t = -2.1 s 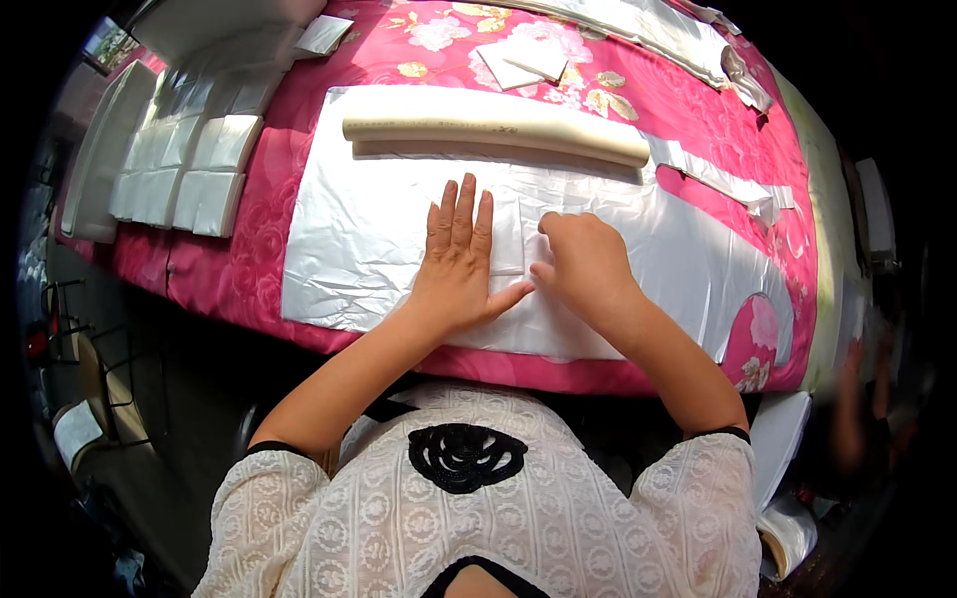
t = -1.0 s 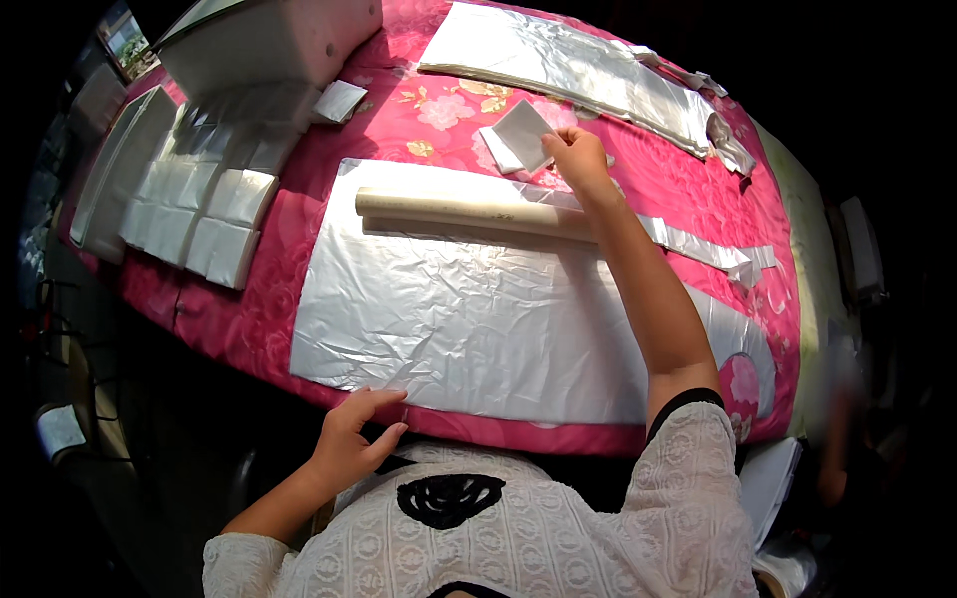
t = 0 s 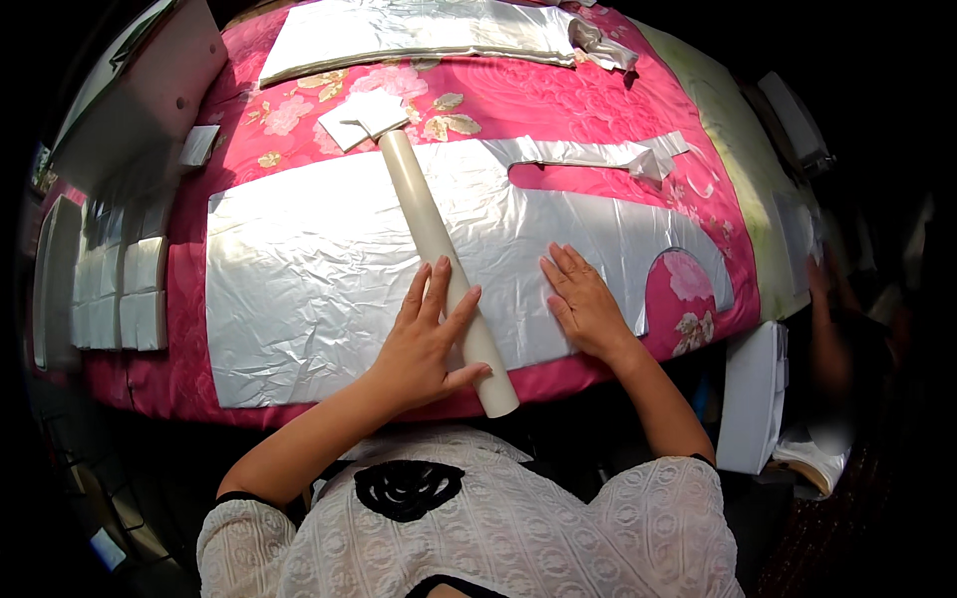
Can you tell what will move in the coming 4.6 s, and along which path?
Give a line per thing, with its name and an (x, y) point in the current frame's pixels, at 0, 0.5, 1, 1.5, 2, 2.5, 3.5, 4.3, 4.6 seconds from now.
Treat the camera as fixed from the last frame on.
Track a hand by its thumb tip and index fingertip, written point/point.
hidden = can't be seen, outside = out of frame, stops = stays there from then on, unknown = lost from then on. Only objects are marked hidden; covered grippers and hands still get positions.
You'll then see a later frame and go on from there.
cream plastic tube: (440, 266) (488, 273) (493, 279) (502, 282) (505, 285) (498, 279) (498, 279) (500, 286) (374, 309)
thin white plastic bag: (419, 266) (444, 272) (410, 285) (370, 278) (365, 280) (364, 275) (354, 268) (356, 271) (345, 279)
left hand: (485, 366)/(475, 291) (522, 374)/(526, 308) (349, 311)/(355, 314) (246, 309)/(248, 309) (478, 332)/(477, 272) (483, 335)/(475, 274) (488, 329)/(476, 276) (468, 340)/(455, 265) (252, 356)/(239, 303)
right hand: (552, 298)/(545, 260) (689, 246)/(695, 247) (469, 418)/(490, 382) (516, 420)/(534, 410) (516, 423)/(534, 414) (483, 162)/(477, 177) (220, 265)/(219, 220) (500, 341)/(478, 295) (323, 491)/(315, 481)

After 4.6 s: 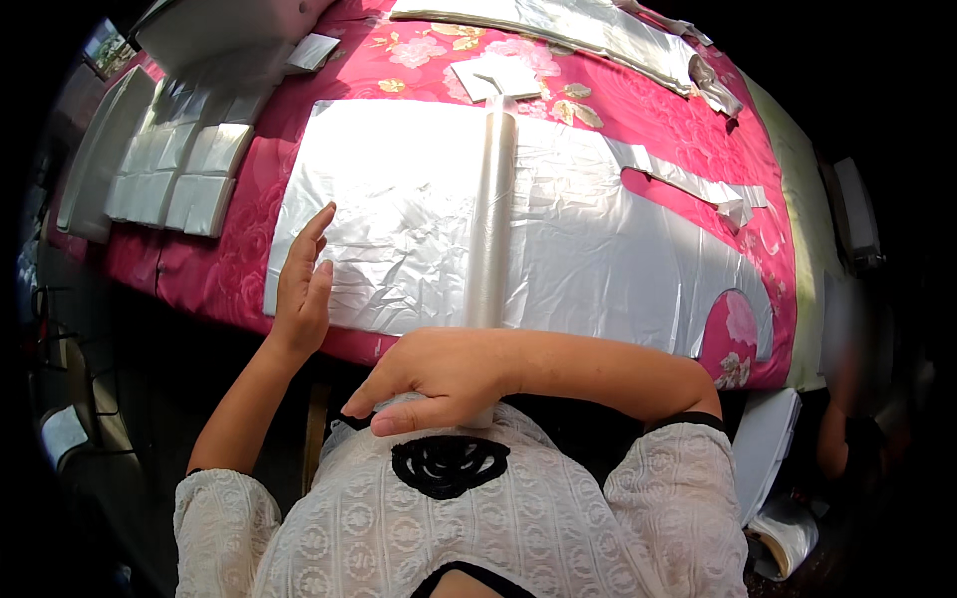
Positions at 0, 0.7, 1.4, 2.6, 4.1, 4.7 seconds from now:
cream plastic tube: (487, 254) (324, 240) (350, 200) (403, 239) (413, 324) (457, 242)
thin white plastic bag: (434, 224) (329, 199) (352, 154) (418, 196) (541, 204) (472, 212)
left hand: (326, 267)/(329, 210) (319, 369)/(301, 339) (343, 376)/(360, 328) (373, 358)/(414, 318) (309, 440)/(327, 421) (437, 322)/(463, 277)
right hand: (378, 427)/(360, 415) (268, 253)/(256, 224) (309, 153)/(337, 121) (388, 184)/(404, 181) (613, 129)/(611, 134) (518, 129)/(518, 135)

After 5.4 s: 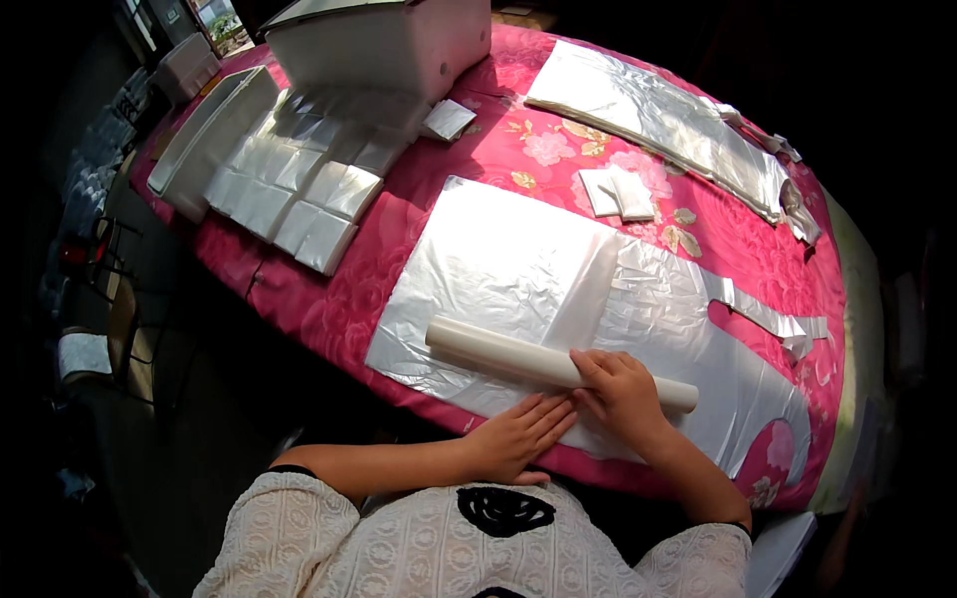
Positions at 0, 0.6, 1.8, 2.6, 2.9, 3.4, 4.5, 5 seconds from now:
cream plastic tube: (556, 368) (582, 365) (611, 251) stops
thin white plastic bag: (573, 329) (571, 337) (560, 378) (574, 337) (579, 328) (561, 374) (573, 342) (560, 339)
left hand: (549, 479)/(571, 413) (519, 461)/(557, 421) (525, 401)/(556, 363) (549, 395)/(565, 347) (540, 369)/(551, 358) (519, 415)/(547, 387) (583, 391)/(572, 305) (551, 397)/(544, 323)
right hand: (584, 391)/(580, 350) (609, 382)/(599, 345) (576, 392)/(571, 377) (581, 366)/(583, 329) (597, 359)/(585, 330) (576, 399)/(568, 387) (576, 344)/(583, 369) (563, 345)/(565, 314)

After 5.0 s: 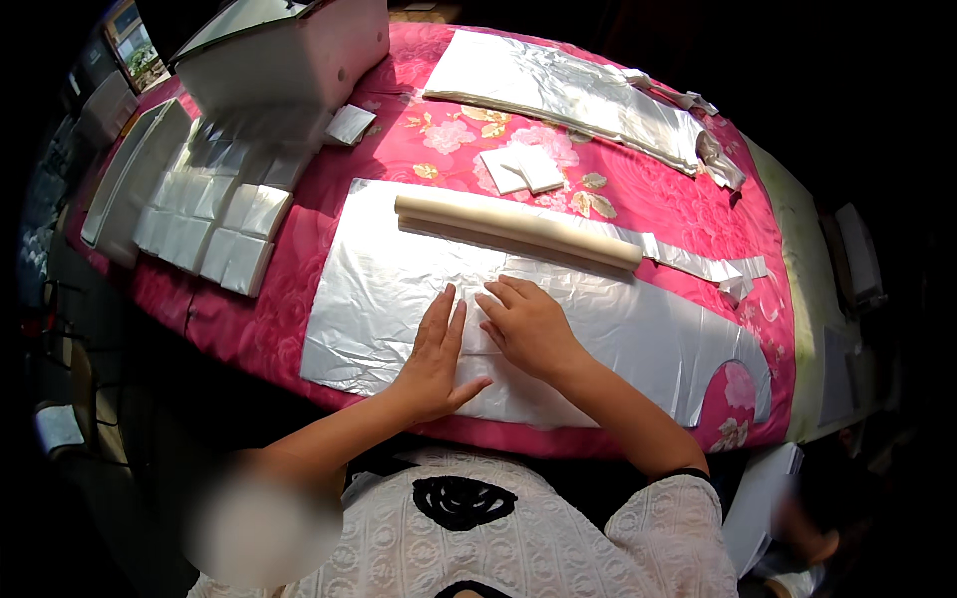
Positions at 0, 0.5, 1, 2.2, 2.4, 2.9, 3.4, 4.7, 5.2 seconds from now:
cream plastic tube: (519, 229) (519, 229) (519, 229) (580, 340) (590, 348) (597, 350) (593, 355) (602, 354) (602, 354)
thin white plastic bag: (481, 321) (515, 234) (541, 166) stops
thin white plastic bag: (553, 299) (553, 299) (553, 299) (553, 299) (554, 325) (579, 330) (488, 328) (479, 304) (512, 311)
left hand: (487, 380)/(465, 309) (390, 435)/(396, 439) (398, 432)/(400, 407) (583, 419)/(594, 363) (594, 425)/(606, 374) (617, 406)/(621, 357) (444, 327)/(445, 329) (569, 376)/(578, 327) (573, 380)/(579, 330)
right hand: (489, 328)/(486, 297) (376, 444)/(360, 415) (555, 169)/(553, 171) (703, 357)/(714, 335) (751, 375)/(757, 366) (699, 366)/(707, 371) (566, 461)/(595, 448) (610, 271)/(603, 291) (769, 263)/(757, 255)

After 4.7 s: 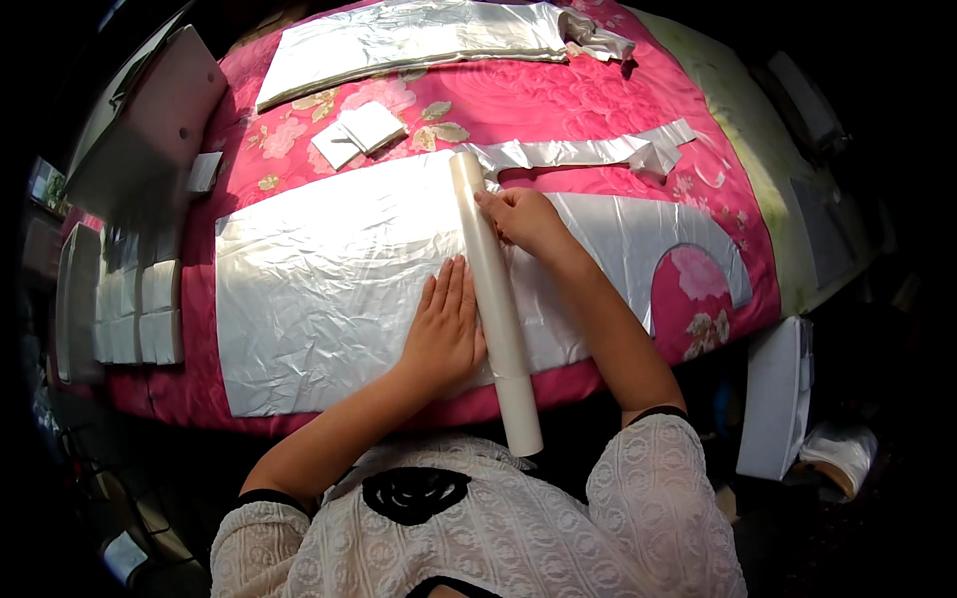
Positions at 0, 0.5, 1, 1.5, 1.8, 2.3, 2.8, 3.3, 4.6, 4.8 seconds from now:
cream plastic tube: (493, 296) (493, 296) (493, 296) (493, 296) (499, 291) (323, 343) (259, 346) (243, 372) (335, 389) (338, 404)
thin white plastic bag: (366, 284) (374, 288) (364, 290) (367, 271) (375, 275) (342, 269) (299, 283) (294, 286) (376, 346) (388, 324)
left hand: (475, 326)/(463, 270) (480, 329)/(466, 272) (487, 330)/(469, 272) (484, 317)/(470, 266) (489, 336)/(468, 269) (248, 380)/(236, 344) (284, 446)/(256, 421) (247, 490)/(302, 452) (331, 472)/(336, 459) (330, 482)/(334, 463)
right hand: (478, 196)/(488, 219) (691, 120)/(677, 117) (269, 179)/(277, 150) (239, 402)/(213, 336) (514, 335)/(495, 283) (294, 431)/(285, 421) (239, 370)/(220, 339) (199, 307)/(211, 295) (334, 257)/(349, 262) (379, 207)/(391, 215)

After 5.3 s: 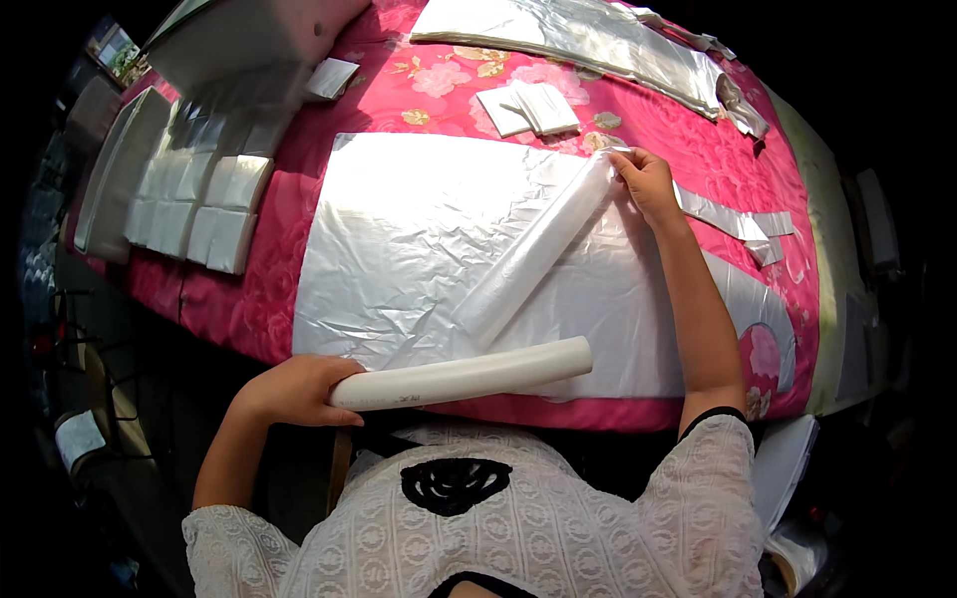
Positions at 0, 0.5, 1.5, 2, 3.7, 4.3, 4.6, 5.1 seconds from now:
cream plastic tube: (461, 380) (491, 286) (571, 283) (525, 162) stops
thin white plastic bag: (541, 247) (503, 253) (503, 284) (500, 281) (500, 265) (503, 256) (509, 276) (506, 290)
left hand: (358, 427)/(367, 389) (475, 404)/(495, 348) (493, 417)/(515, 361) (484, 416)/(514, 381) (496, 339)/(498, 283) (483, 313)/(489, 297) (489, 343)/(494, 321) (482, 321)/(473, 274)
right hand: (612, 157)/(612, 163) (531, 169)/(533, 174) (599, 308)/(591, 265) (528, 179)/(513, 148) (518, 305)/(526, 235) (545, 282)/(514, 253) (538, 294)/(514, 280) (528, 302)/(529, 314)

